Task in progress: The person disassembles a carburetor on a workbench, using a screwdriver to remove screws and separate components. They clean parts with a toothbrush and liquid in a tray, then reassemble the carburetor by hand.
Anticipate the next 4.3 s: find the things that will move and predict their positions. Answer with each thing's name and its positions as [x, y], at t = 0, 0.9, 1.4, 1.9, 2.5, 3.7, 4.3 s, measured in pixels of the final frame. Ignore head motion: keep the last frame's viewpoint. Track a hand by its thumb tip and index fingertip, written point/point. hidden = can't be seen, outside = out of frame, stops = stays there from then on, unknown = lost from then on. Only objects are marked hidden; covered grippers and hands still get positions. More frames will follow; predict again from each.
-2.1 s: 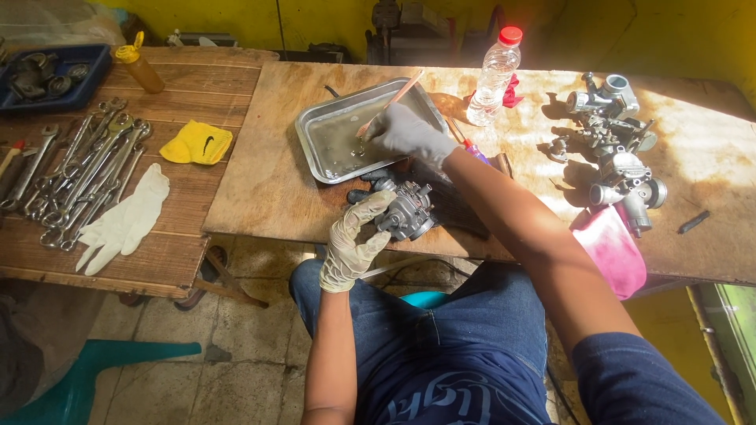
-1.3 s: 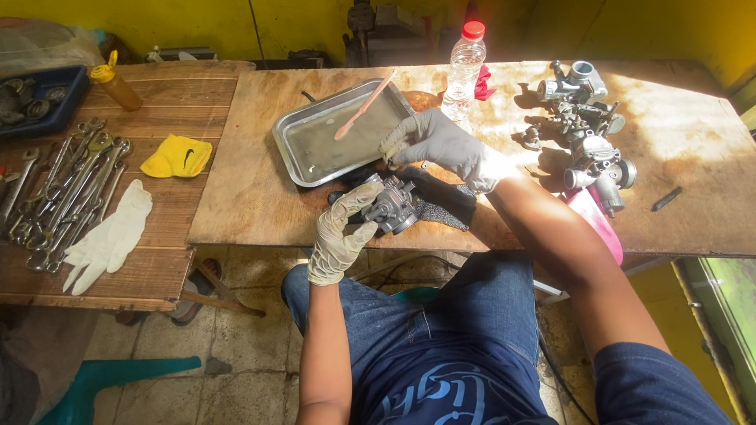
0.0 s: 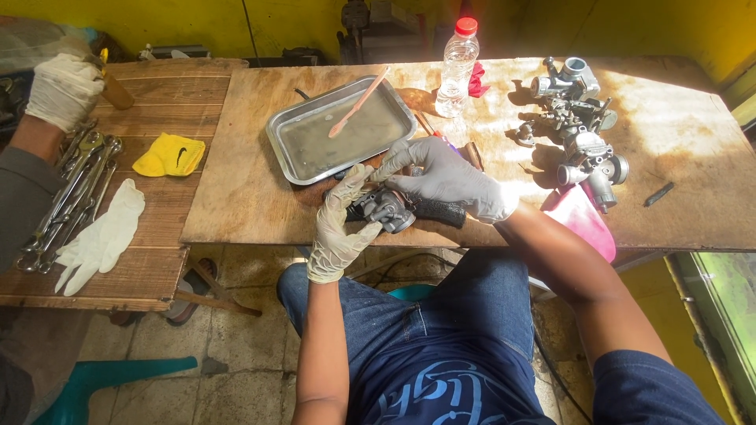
grey metal carburetor body: [387, 208] [389, 210] [390, 213] [384, 200] [377, 196] stops
right hand: [381, 183]/[374, 177] [373, 199]/[364, 194] [369, 199]/[369, 191] [346, 158]/[338, 155] [316, 138]/[313, 137] [320, 145]/[326, 140] [337, 123]/[328, 109]

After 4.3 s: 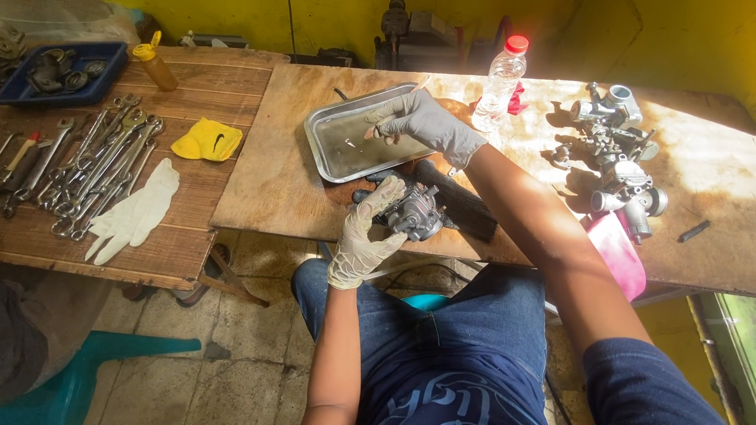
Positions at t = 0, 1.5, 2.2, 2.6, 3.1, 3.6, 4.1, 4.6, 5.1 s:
purple-handled screwdriver: [478, 167] [478, 167] [478, 167] [478, 167] [480, 180] [516, 193] [503, 198] [520, 191] [495, 184]
left hand: [407, 230]/[393, 179] [417, 207]/[404, 182] stops
right hand: [378, 135]/[370, 121] [425, 216]/[420, 217] [442, 221]/[419, 214] [483, 185]/[479, 173] [491, 206]/[505, 201] [532, 179]/[536, 153] [482, 202]/[502, 143] [517, 176]/[579, 125] [482, 180]/[525, 118]

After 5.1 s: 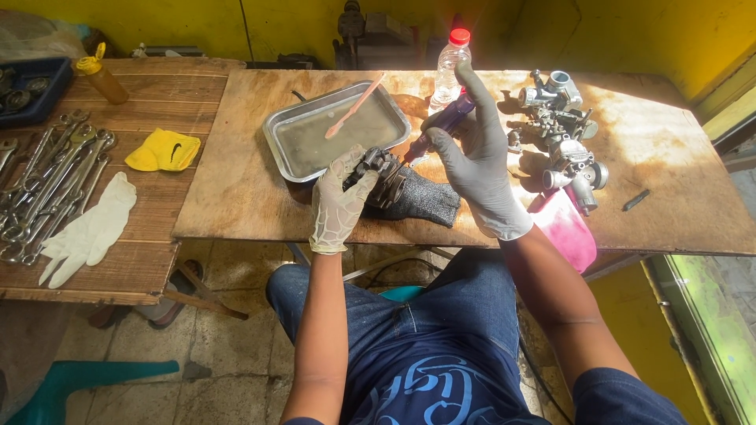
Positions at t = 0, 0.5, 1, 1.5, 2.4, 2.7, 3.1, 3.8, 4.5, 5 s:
purple-handled screwdriver: [436, 128] [402, 136] [396, 130] [398, 132] [403, 133] [400, 132] [393, 134] [397, 129] [392, 130] [390, 133]
left hand: [374, 173]/[358, 147] [363, 169]/[359, 153] [340, 165]/[351, 160] [367, 171]/[356, 151] [351, 162]/[354, 156] [362, 170]/[354, 155] [374, 177]/[355, 152] [369, 176]/[354, 155] [368, 194]/[341, 156] [378, 194]/[360, 157]
right hand: [428, 131]/[459, 68] [385, 138]/[390, 84] [370, 136]/[376, 93] [376, 139]/[380, 93] [378, 139]/[387, 89] [377, 136]/[383, 90] [372, 142]/[371, 94] [375, 135]/[383, 95] [368, 138]/[367, 101] [366, 141]/[370, 103]

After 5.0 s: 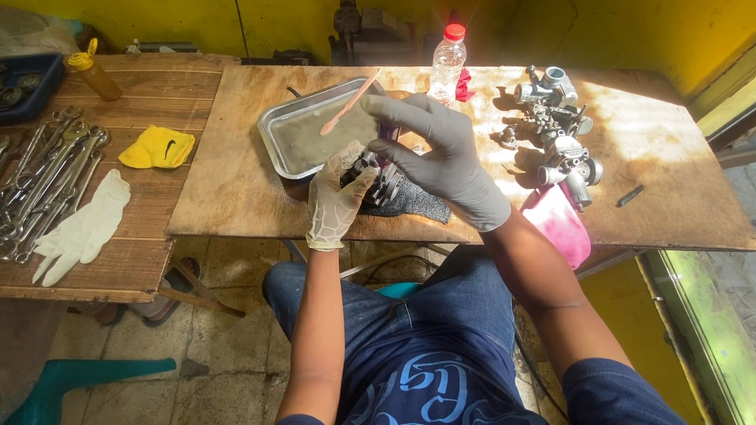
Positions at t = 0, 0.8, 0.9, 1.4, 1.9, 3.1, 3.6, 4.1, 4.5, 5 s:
left hand: [375, 193]/[357, 156] [366, 190]/[360, 153] [369, 191]/[360, 154] [376, 192]/[358, 152] [382, 194]/[357, 151] [381, 185]/[352, 150] [383, 191]/[355, 159] [373, 201]/[350, 161] [360, 206]/[344, 162] [330, 164]/[349, 157]

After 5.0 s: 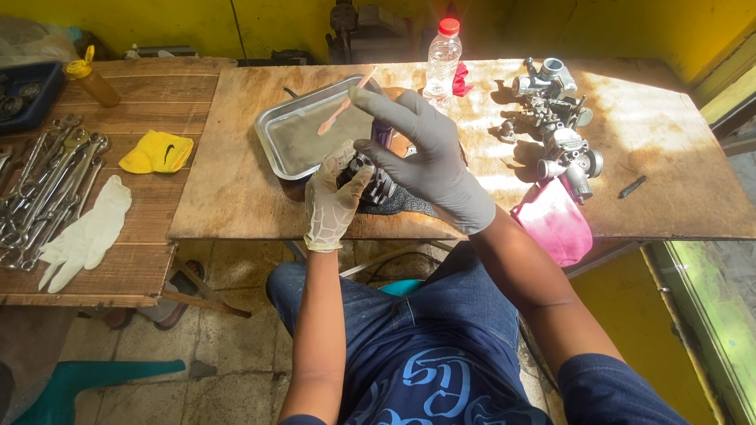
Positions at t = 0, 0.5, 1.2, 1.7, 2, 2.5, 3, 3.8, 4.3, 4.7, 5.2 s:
left hand: [328, 164]/[347, 156] [368, 173]/[355, 157] [380, 180]/[350, 154] [364, 175]/[345, 154] [354, 171]/[344, 153] [334, 165]/[341, 153] [324, 160]/[344, 155] [329, 170]/[358, 164] [337, 171]/[359, 162] [344, 171]/[358, 160] [353, 173]/[356, 157]
right hand: [358, 141]/[357, 94] [352, 146]/[353, 106] [354, 147]/[350, 109] [354, 146]/[352, 99] [355, 141]/[357, 101] [352, 143]/[347, 108] [359, 146]/[361, 104] [356, 140]/[352, 98] [357, 140]/[350, 105] [352, 141]/[349, 105] [353, 141]/[345, 87]

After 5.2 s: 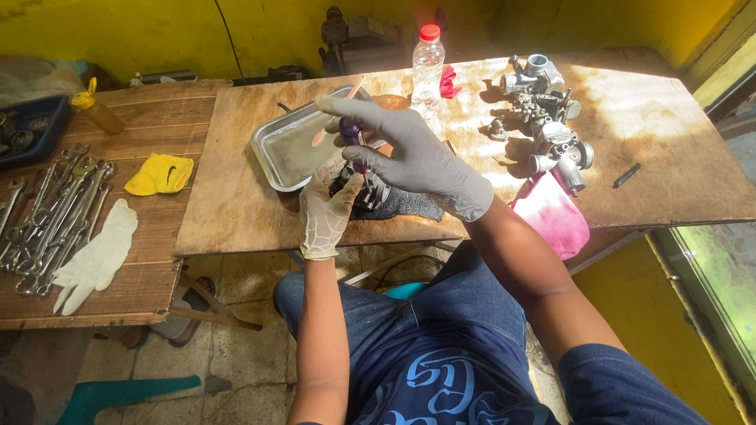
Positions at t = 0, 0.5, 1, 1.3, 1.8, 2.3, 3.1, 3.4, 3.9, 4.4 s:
grey metal carburetor body: [364, 183] [364, 184] [360, 181] [357, 185] [359, 198] [359, 202] [358, 182] [364, 179] [368, 183] [370, 182]
purple-handled screwdriver: [353, 139] [360, 137] [401, 69] [347, 115] [351, 135] [353, 137] [399, 115] [374, 119] [359, 128] [357, 133]
left hand: [347, 181]/[349, 164] [351, 179]/[344, 158] [356, 182]/[338, 159] [356, 193]/[332, 168] [368, 220]/[336, 193] [373, 226]/[324, 198] [359, 189]/[318, 160] [370, 189]/[331, 155] [379, 193]/[339, 157] [380, 194]/[340, 156]
right hand: [336, 150]/[323, 99] [336, 155]/[338, 106] [380, 73]/[362, 40] [338, 122]/[335, 113] [339, 146]/[333, 138] [339, 150]/[335, 144] [422, 64]/[407, 56] [403, 67]/[385, 69] [372, 97]/[356, 99] [368, 103]/[352, 105]

